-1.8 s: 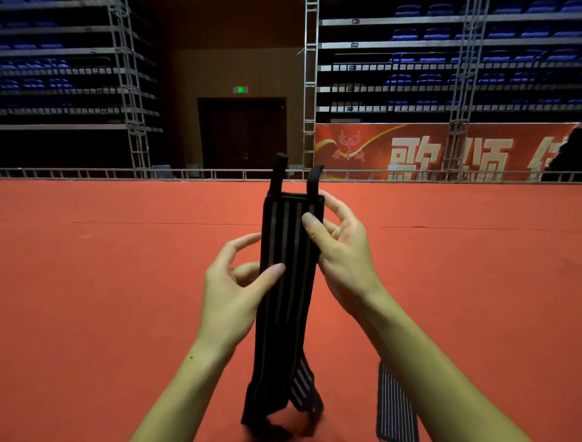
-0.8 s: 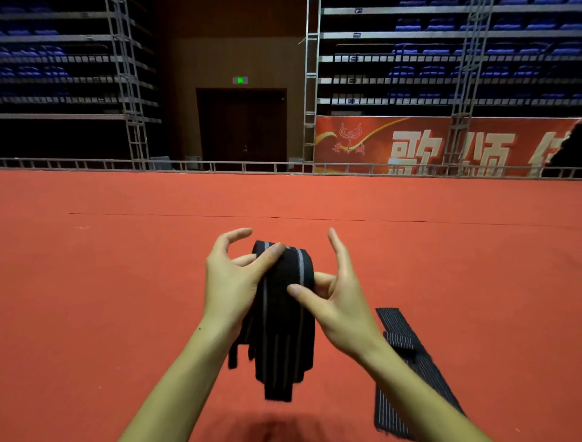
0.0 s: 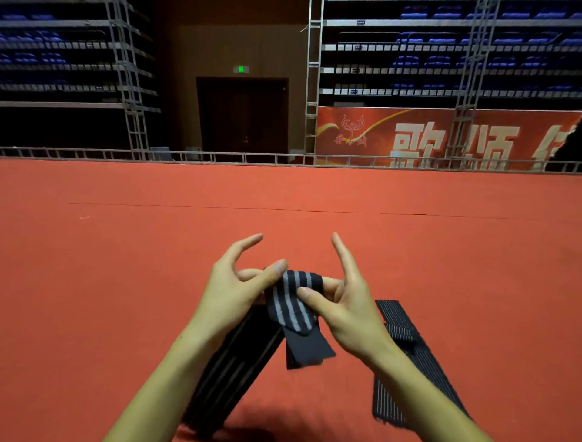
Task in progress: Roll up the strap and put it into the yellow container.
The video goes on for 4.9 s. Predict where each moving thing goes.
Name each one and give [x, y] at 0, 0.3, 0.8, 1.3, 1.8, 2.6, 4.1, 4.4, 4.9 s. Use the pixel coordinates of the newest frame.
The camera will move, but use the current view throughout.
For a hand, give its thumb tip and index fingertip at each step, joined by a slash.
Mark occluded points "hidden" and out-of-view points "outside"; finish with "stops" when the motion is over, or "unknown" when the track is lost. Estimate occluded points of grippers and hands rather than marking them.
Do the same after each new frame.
black strap with wide gray stripes: [286, 310] [276, 313] [272, 316] [279, 319] [296, 327] [298, 336] [294, 334] [292, 330] [290, 331]
left hand: [286, 266]/[266, 234] [275, 268]/[257, 236] [268, 259]/[254, 235] [282, 263]/[271, 212] [289, 269]/[286, 245] [298, 269]/[292, 237] [295, 304]/[291, 252] [291, 276]/[297, 264] [292, 292]/[294, 273]
right hand: [302, 288]/[335, 231] [286, 306]/[311, 250] [293, 299]/[307, 233] [322, 242]/[331, 215] [310, 262]/[333, 204] [319, 280]/[346, 204] [311, 294]/[308, 268] [313, 289]/[312, 267] [316, 299]/[312, 273]

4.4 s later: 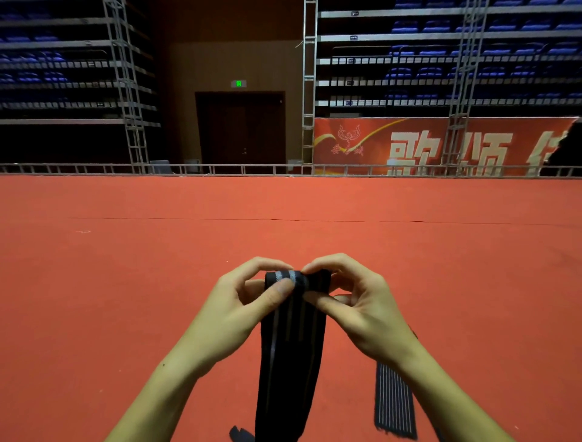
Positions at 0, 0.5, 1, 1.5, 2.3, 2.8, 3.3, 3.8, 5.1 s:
black strap with wide gray stripes: [291, 337] [289, 339] [296, 332] [295, 322] [291, 318] [302, 324] [285, 329] [291, 327] [295, 310]
left hand: [288, 285]/[294, 273] [290, 301]/[292, 282] [288, 301]/[281, 263] [280, 266]/[287, 260] [290, 297]/[288, 256] [288, 296]/[288, 265] [281, 303]/[293, 275] [290, 301]/[284, 265] [294, 313]/[287, 260]
right hand: [311, 297]/[308, 276] [313, 307]/[309, 281] [312, 301]/[312, 265] [316, 288]/[323, 265] [311, 290]/[335, 243] [315, 303]/[314, 268] [316, 283]/[306, 268] [306, 321]/[307, 270] [316, 302]/[318, 256]

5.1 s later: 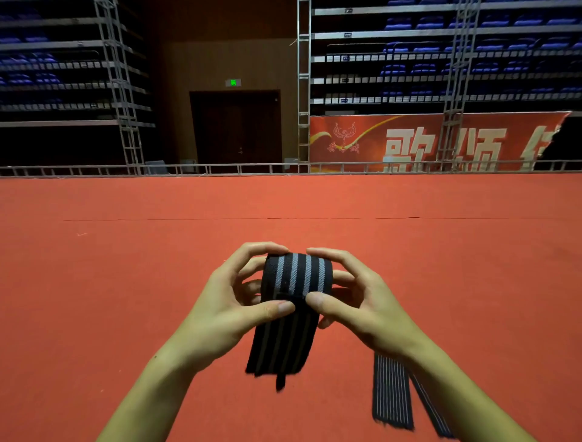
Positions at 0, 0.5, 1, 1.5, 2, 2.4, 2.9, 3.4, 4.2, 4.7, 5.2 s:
black strap with wide gray stripes: [291, 305] [292, 309] [290, 306] [296, 302] [300, 297] [384, 321] outside outside outside outside outside
left hand: [289, 308]/[282, 257] [288, 285]/[285, 262] [280, 279]/[284, 264] [289, 315]/[285, 262] [294, 313]/[288, 274] [371, 342]/[352, 292] outside outside outside outside outside
right hand: [312, 297]/[313, 252] [312, 305]/[312, 261] [312, 313]/[307, 259] [315, 307]/[310, 268] [319, 328]/[321, 258] [389, 346]/[389, 273] outside outside outside outside outside

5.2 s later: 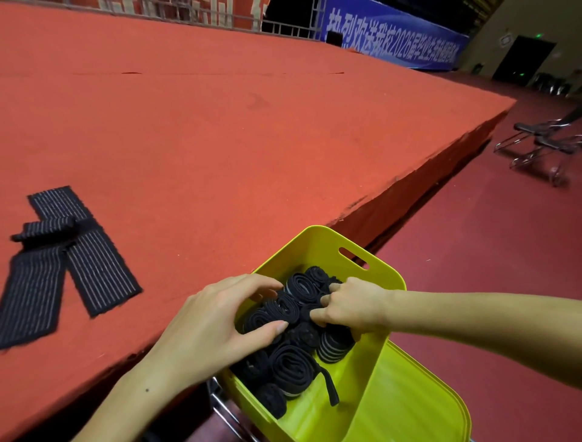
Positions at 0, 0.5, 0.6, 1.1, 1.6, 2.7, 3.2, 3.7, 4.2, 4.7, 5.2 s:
black pinstriped strap: [35, 284] [35, 284] [35, 284] [35, 284] [42, 274] outside outside outside outside outside outside
black pinstriped strap: [91, 253] [91, 253] [91, 253] [91, 253] [91, 253] [91, 253] [91, 253] [91, 253] [91, 253] [92, 240] [86, 238]
left hand: [286, 327]/[282, 288] [255, 305]/[250, 244] [231, 300]/[225, 236] outside [31, 235]/[15, 197] outside unknown
right hand: [345, 322]/[319, 310] [303, 317]/[300, 277] [279, 310]/[278, 269] [61, 266]/[66, 231] [50, 233]/[46, 205] outside unknown

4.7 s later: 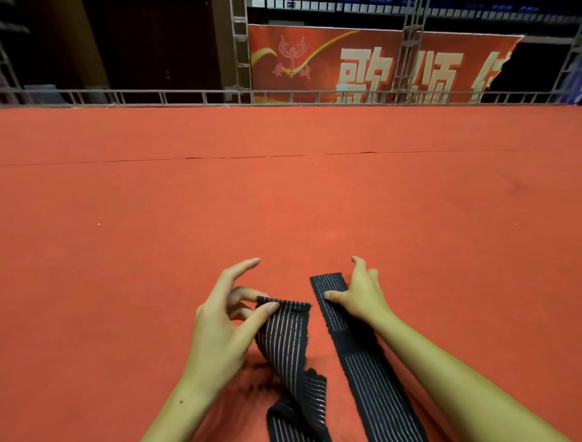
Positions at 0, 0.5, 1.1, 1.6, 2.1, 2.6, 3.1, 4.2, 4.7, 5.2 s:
black pinstriped strap: [291, 365] [273, 365] outside hidden hidden hidden hidden hidden hidden hidden
black pinstriped strap: [361, 355] [355, 349] [376, 382] hidden hidden hidden hidden hidden hidden hidden
left hand: [274, 305]/[259, 260] [255, 309]/[237, 262] [209, 343]/[196, 254] unknown
right hand: [323, 292]/[354, 258] [325, 278]/[347, 248] [352, 285]/[328, 219] outside/[19, 296] unknown

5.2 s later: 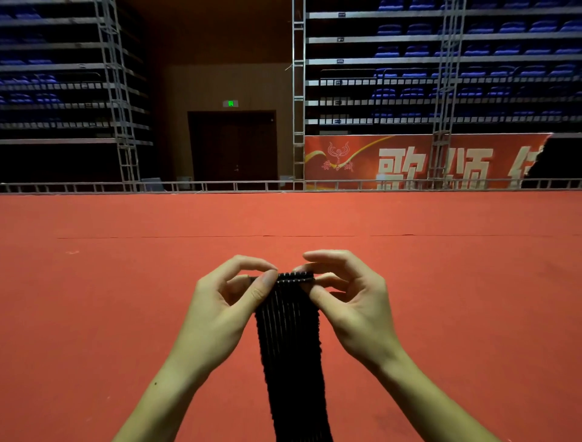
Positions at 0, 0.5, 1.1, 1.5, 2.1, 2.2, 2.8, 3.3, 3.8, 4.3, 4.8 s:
black pinstriped strap: [291, 351] [286, 356] [274, 360] [284, 361] [280, 370] [281, 370] [280, 374] [290, 359] [288, 358] [289, 356] [288, 347]
black pinstriped strap: [296, 351] [290, 356] [278, 360] [288, 361] [284, 370] [284, 370] [283, 374] [293, 359] [291, 358] [292, 356] [291, 347]
left hand: [272, 277]/[276, 273] [274, 299]/[277, 283] [272, 305]/[275, 290] [269, 311]/[270, 297] [275, 317]/[268, 300] [276, 320]/[269, 300] [271, 320]/[273, 304] [275, 298]/[277, 306] [277, 316]/[278, 296] [278, 306]/[278, 302] [275, 333]/[270, 297]
right hand: [307, 283]/[309, 258] [298, 291]/[298, 281] [308, 311]/[302, 295] [303, 302]/[301, 289] [301, 314]/[301, 300] [303, 314]/[301, 300] [312, 329]/[306, 307] [308, 315]/[304, 295] [315, 325]/[311, 295] [310, 330]/[307, 308] [307, 322]/[308, 300]

